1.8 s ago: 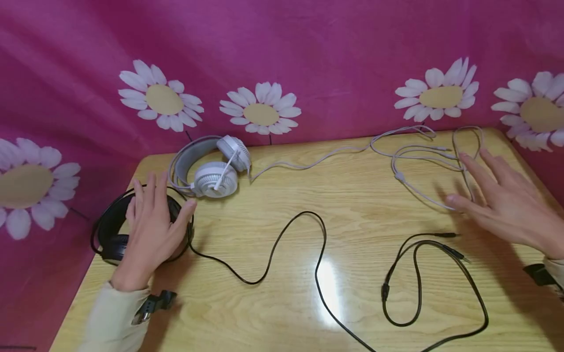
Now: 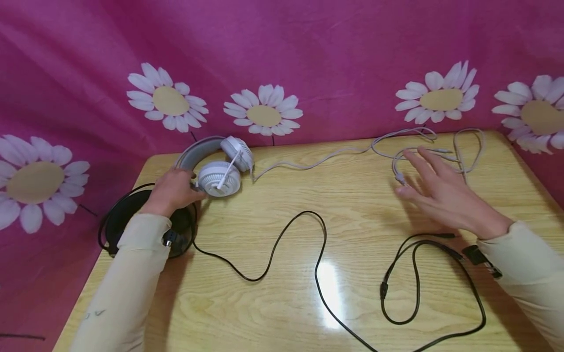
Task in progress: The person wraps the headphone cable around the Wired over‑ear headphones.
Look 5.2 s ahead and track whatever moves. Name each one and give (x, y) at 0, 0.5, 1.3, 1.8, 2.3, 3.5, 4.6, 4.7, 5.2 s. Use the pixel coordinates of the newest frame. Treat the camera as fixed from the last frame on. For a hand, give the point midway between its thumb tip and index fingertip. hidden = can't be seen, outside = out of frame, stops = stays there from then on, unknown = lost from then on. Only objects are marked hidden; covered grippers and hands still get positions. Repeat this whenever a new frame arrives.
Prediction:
white wired over-ear headphones: (218, 168) (217, 169) (222, 168) (222, 168) (221, 167) (246, 165) (270, 174) (272, 175) (288, 182)
left hand: (209, 188) (207, 195) (210, 191) (200, 190) (204, 190) (225, 190) (255, 195) (256, 195) (263, 197)
right hand: (400, 171) (378, 172) (323, 158) (289, 155) (251, 155) (270, 162) (299, 171) (301, 172) (317, 177)

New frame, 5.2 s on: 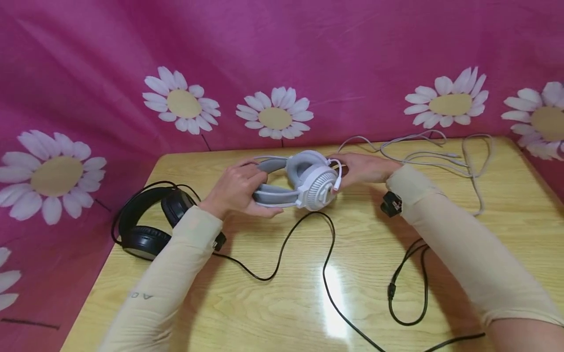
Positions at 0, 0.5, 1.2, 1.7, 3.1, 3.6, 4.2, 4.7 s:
white wired over-ear headphones: (300, 182) (320, 185) (344, 169) (357, 162) (330, 142) (322, 132) (301, 121) (284, 110)
left hand: (274, 197) (286, 189) (307, 187) (316, 184) (276, 166) (265, 166) (245, 163) (228, 161)
right hand: (326, 178) (345, 178) (364, 157) (381, 150) (381, 136) (364, 165) (365, 168) (370, 162)

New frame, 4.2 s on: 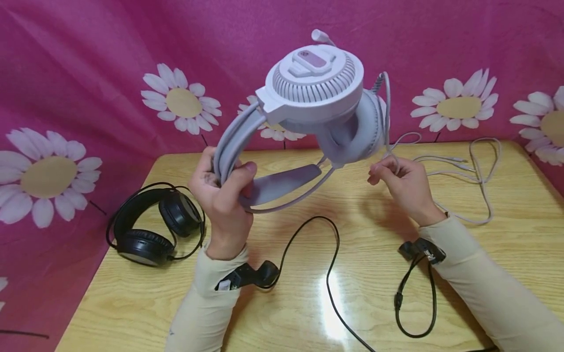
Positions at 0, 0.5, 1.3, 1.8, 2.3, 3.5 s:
white wired over-ear headphones: (307, 122) (289, 111) (279, 114) (289, 123) (306, 134) (353, 202)
left hand: (248, 167) (231, 165) (235, 158) (255, 156) (271, 159) (318, 203)
right hand: (371, 171) (376, 165) (401, 145) (418, 142) (381, 169) (391, 183)

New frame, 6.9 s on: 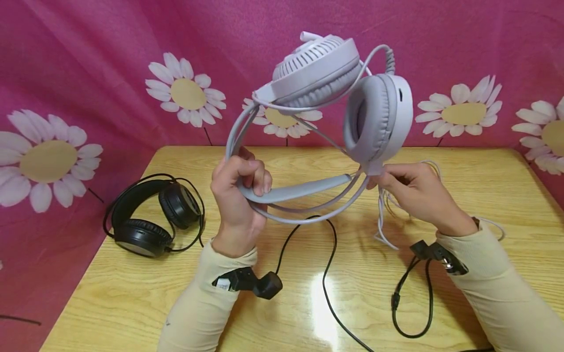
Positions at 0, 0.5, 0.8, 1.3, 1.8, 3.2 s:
white wired over-ear headphones: (324, 122) (295, 112) (285, 109) (267, 106) (258, 110) (271, 111)
left hand: (253, 170) (237, 165) (231, 162) (224, 154) (223, 149) (238, 146)
right hand: (371, 180) (377, 180) (386, 180) (401, 179) (418, 181) (482, 191)

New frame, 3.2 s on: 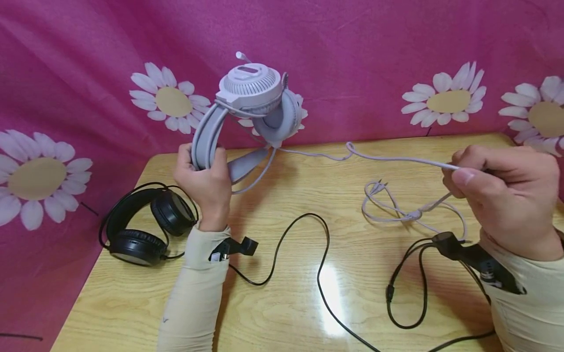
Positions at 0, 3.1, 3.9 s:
white wired over-ear headphones: (248, 115) (361, 203) (390, 242)
left hand: (221, 151) (306, 211) (305, 232)
right hand: (455, 182) (500, 116) (441, 123)

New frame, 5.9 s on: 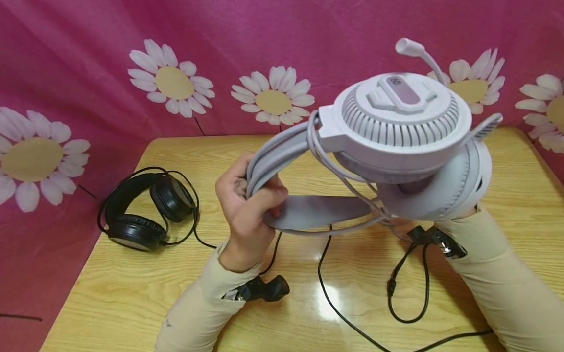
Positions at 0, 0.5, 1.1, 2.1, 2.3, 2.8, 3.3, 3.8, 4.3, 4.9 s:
white wired over-ear headphones: (375, 156) (340, 123) (282, 92) (242, 85) (233, 86) (224, 90) (205, 88) (174, 81) (154, 75) (166, 77)
left hand: (281, 186) (252, 171) (214, 165) (201, 151) (200, 149) (199, 150) (188, 149) (165, 148) (151, 151) (156, 145)

